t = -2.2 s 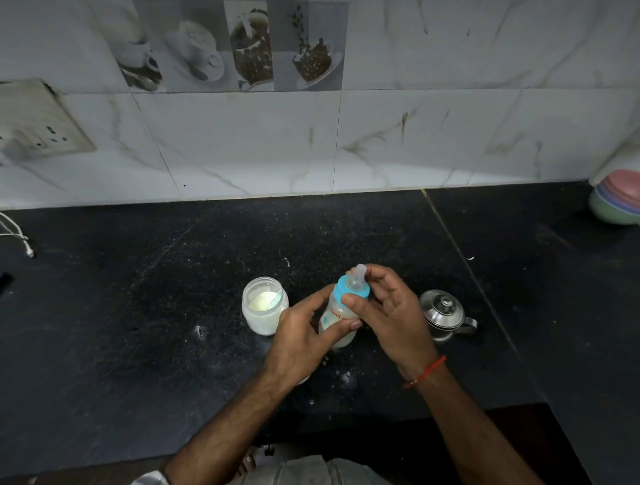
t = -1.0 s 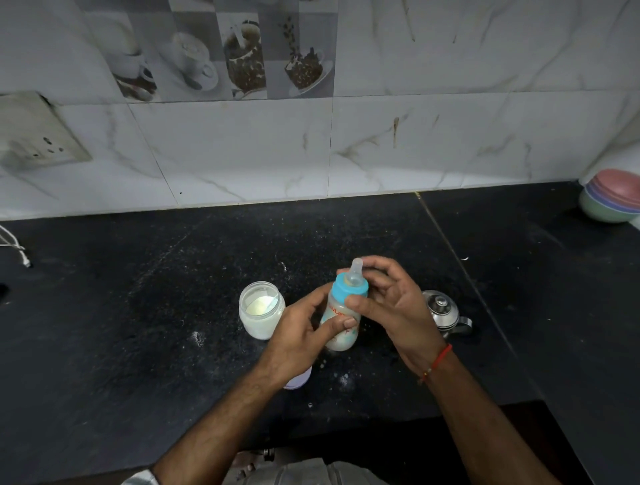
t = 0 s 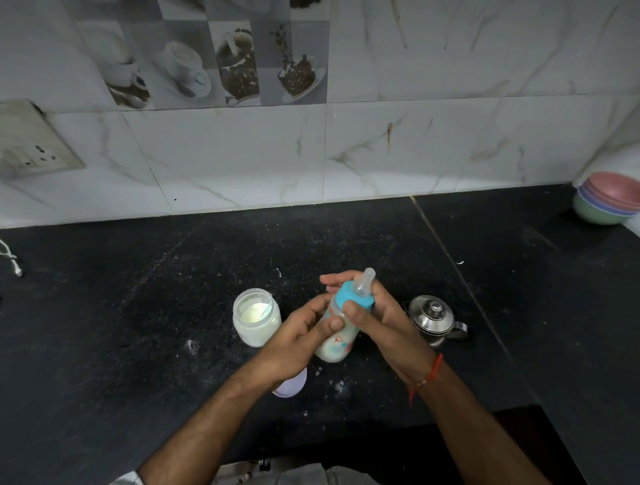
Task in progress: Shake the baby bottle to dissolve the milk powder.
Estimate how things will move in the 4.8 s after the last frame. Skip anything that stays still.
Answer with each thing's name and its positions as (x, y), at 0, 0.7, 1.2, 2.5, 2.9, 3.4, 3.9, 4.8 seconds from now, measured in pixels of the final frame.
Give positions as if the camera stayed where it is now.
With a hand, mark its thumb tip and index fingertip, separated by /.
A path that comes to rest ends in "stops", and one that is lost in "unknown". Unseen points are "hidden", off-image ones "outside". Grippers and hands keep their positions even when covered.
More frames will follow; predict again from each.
baby bottle with blue collar: (346, 319) (386, 268) (387, 254) (371, 255) (369, 259) (413, 230) (390, 262) (443, 226)
left hand: (349, 313)/(354, 295) (304, 291)/(303, 292) (311, 299)/(311, 298) (352, 273)/(342, 275) (351, 279)/(350, 272) (339, 283)/(340, 292) (340, 297)/(345, 293) (331, 281)/(332, 272)
right hand: (342, 302)/(333, 280) (387, 252)/(404, 237) (372, 247)/(395, 228) (377, 259)/(393, 220) (368, 289)/(394, 204) (387, 242)/(471, 173) (366, 267)/(414, 195) (406, 247)/(506, 194)

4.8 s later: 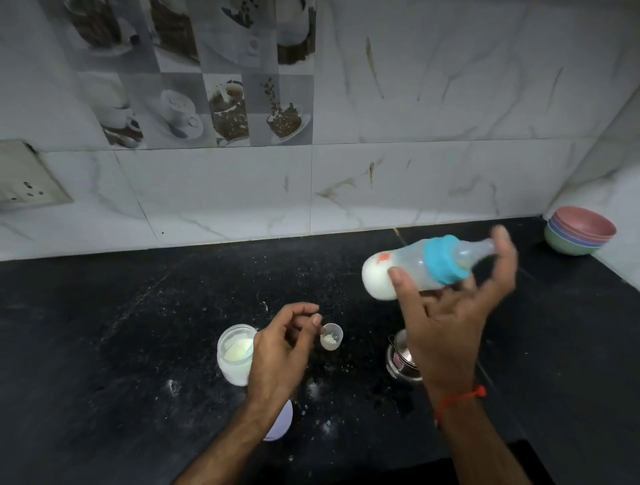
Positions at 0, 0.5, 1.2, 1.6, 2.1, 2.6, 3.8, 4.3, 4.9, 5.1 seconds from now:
baby bottle with blue collar: (418, 267) (372, 307) (392, 298) (401, 287) (403, 294) (381, 307) (424, 276) (434, 268) (400, 266) (367, 293)
left hand: (315, 317)/(317, 309) (324, 315)/(316, 345) (333, 337)/(331, 345) (323, 329)/(327, 329) (324, 331)/(327, 322) (326, 322)/(328, 301) (323, 318)/(325, 337) (322, 325)/(322, 322) (303, 300)/(316, 308) (304, 302)/(315, 308)
right hand: (385, 286)/(472, 239) (354, 312)/(388, 251) (380, 295)/(440, 243) (389, 291)/(452, 241) (381, 299)/(443, 261) (365, 303)/(422, 261) (397, 295)/(491, 247) (414, 285)/(501, 238) (381, 281)/(459, 217) (359, 296)/(402, 240)

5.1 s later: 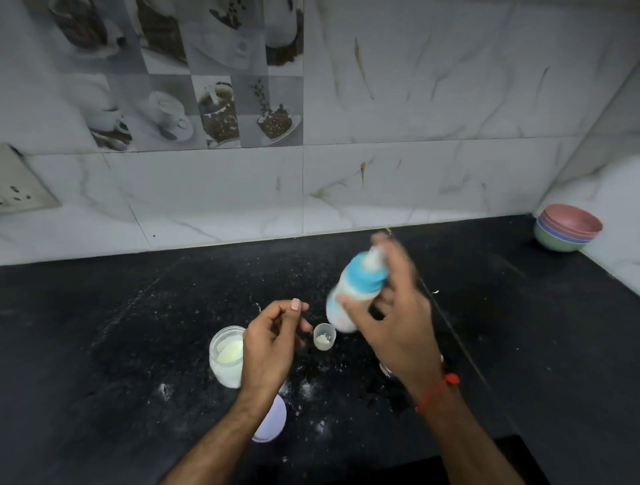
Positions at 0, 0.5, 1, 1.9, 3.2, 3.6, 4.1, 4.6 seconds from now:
baby bottle with blue collar: (356, 291) (362, 293) (426, 254) (341, 307) (359, 294) (376, 269) (353, 292) (377, 266)
left hand: (294, 301)/(306, 307) (302, 307)/(313, 312) (302, 313)/(307, 315) (317, 307)/(351, 328) (309, 297)/(304, 287) (306, 295)/(309, 285) (316, 302)/(328, 295) (302, 279)/(331, 285)
right hand: (348, 294)/(389, 238) (351, 301)/(389, 243) (383, 274)/(489, 228) (335, 314)/(369, 246) (342, 300)/(376, 243) (361, 274)/(420, 218) (338, 294)/(388, 243) (360, 281)/(427, 207)

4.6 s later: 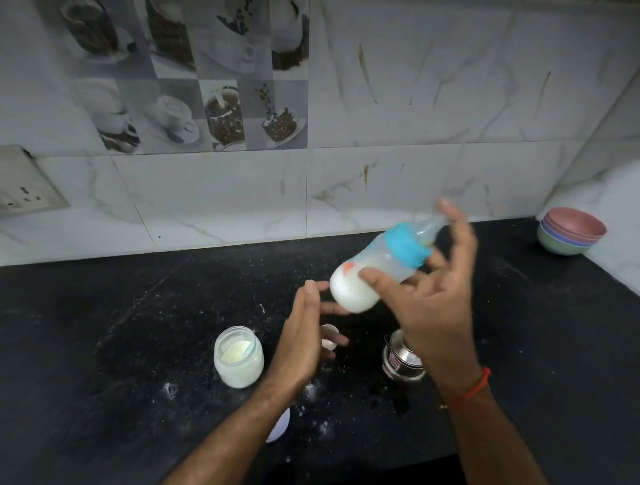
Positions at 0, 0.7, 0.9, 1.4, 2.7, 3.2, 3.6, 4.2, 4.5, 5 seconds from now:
baby bottle with blue collar: (382, 266) (373, 279) (452, 244) (342, 294) (416, 261) (353, 302) (365, 290) (377, 280) (433, 254) (382, 281)
left hand: (307, 279)/(335, 286) (310, 292)/(306, 274) (303, 291)/(303, 277) (303, 288)/(339, 300) (286, 282)/(311, 291) (301, 291)/(324, 300) (302, 292)/(324, 297) (305, 285)/(327, 290) (304, 288)/(326, 292) (311, 287)/(335, 292)
right hand: (365, 281)/(431, 209) (356, 283)/(406, 222) (401, 247)/(492, 226) (331, 303)/(382, 238) (375, 275)/(454, 233) (336, 311)/(378, 250) (349, 296)/(385, 236) (364, 280)/(412, 223) (393, 269)/(472, 221) (362, 292)/(433, 226)

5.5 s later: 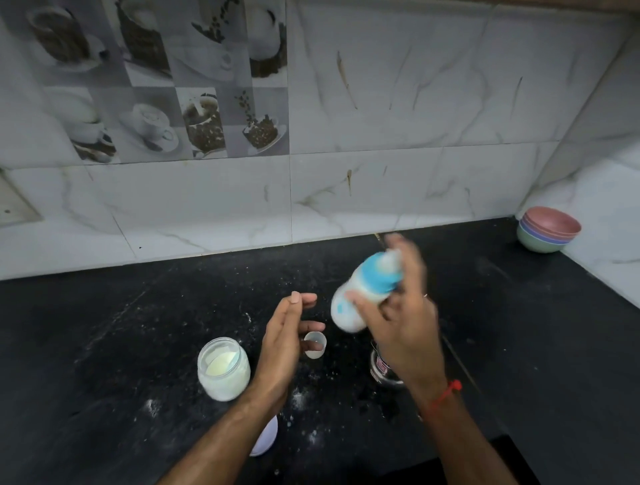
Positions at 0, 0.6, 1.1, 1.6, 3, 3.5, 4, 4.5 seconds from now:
baby bottle with blue collar: (364, 291) (343, 301) (372, 276) (362, 286) (357, 264) (352, 289) (354, 289) (363, 274)
left hand: (295, 293)/(316, 297) (313, 290)/(353, 317) (286, 273)/(301, 276) (337, 297)/(337, 286) (320, 261)/(372, 279) (272, 265)/(298, 269) (300, 276)/(324, 278) (317, 273)/(341, 276)
right hand: (355, 291)/(399, 238) (352, 289)/(371, 239) (371, 267)/(410, 220) (352, 276)/(390, 224) (358, 255)/(380, 184) (340, 287)/(376, 232) (356, 267)/(387, 235) (383, 255)/(356, 265)

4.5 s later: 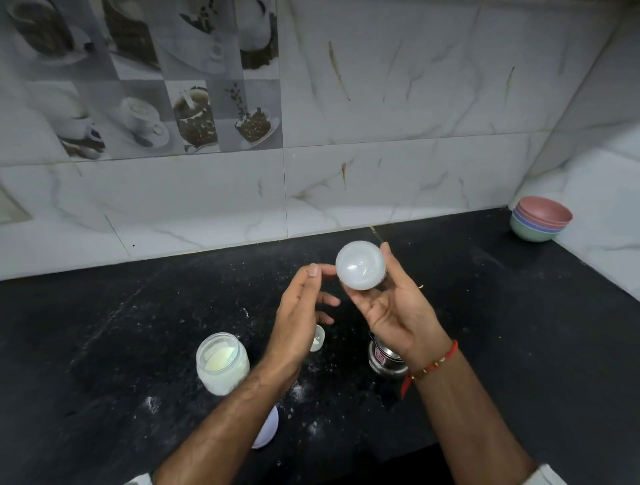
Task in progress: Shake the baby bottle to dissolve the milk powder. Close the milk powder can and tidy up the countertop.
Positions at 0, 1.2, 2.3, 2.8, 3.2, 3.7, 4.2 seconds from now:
baby bottle with blue collar: (360, 267) (379, 265) (360, 272) (347, 294) (341, 310) stops
round lavender lid: (267, 428) (267, 428) (267, 428) (267, 428) (267, 428) (267, 428) (240, 424)
clear jar of milk powder: (222, 364) (222, 364) (222, 364) (222, 364) (222, 364) (222, 364) (207, 365)
left hand: (315, 266)/(339, 269) (292, 269)/(309, 262) (323, 288)/(330, 274) (296, 326)/(295, 322) (257, 362)/(262, 356) (215, 361)/(215, 353) (231, 383)/(186, 328)
right hand: (379, 247)/(353, 258) (392, 259)/(354, 270) (353, 265)/(390, 205) (333, 298)/(345, 274) (328, 313)/(340, 291) (327, 310)/(352, 270) (232, 453)/(238, 394)

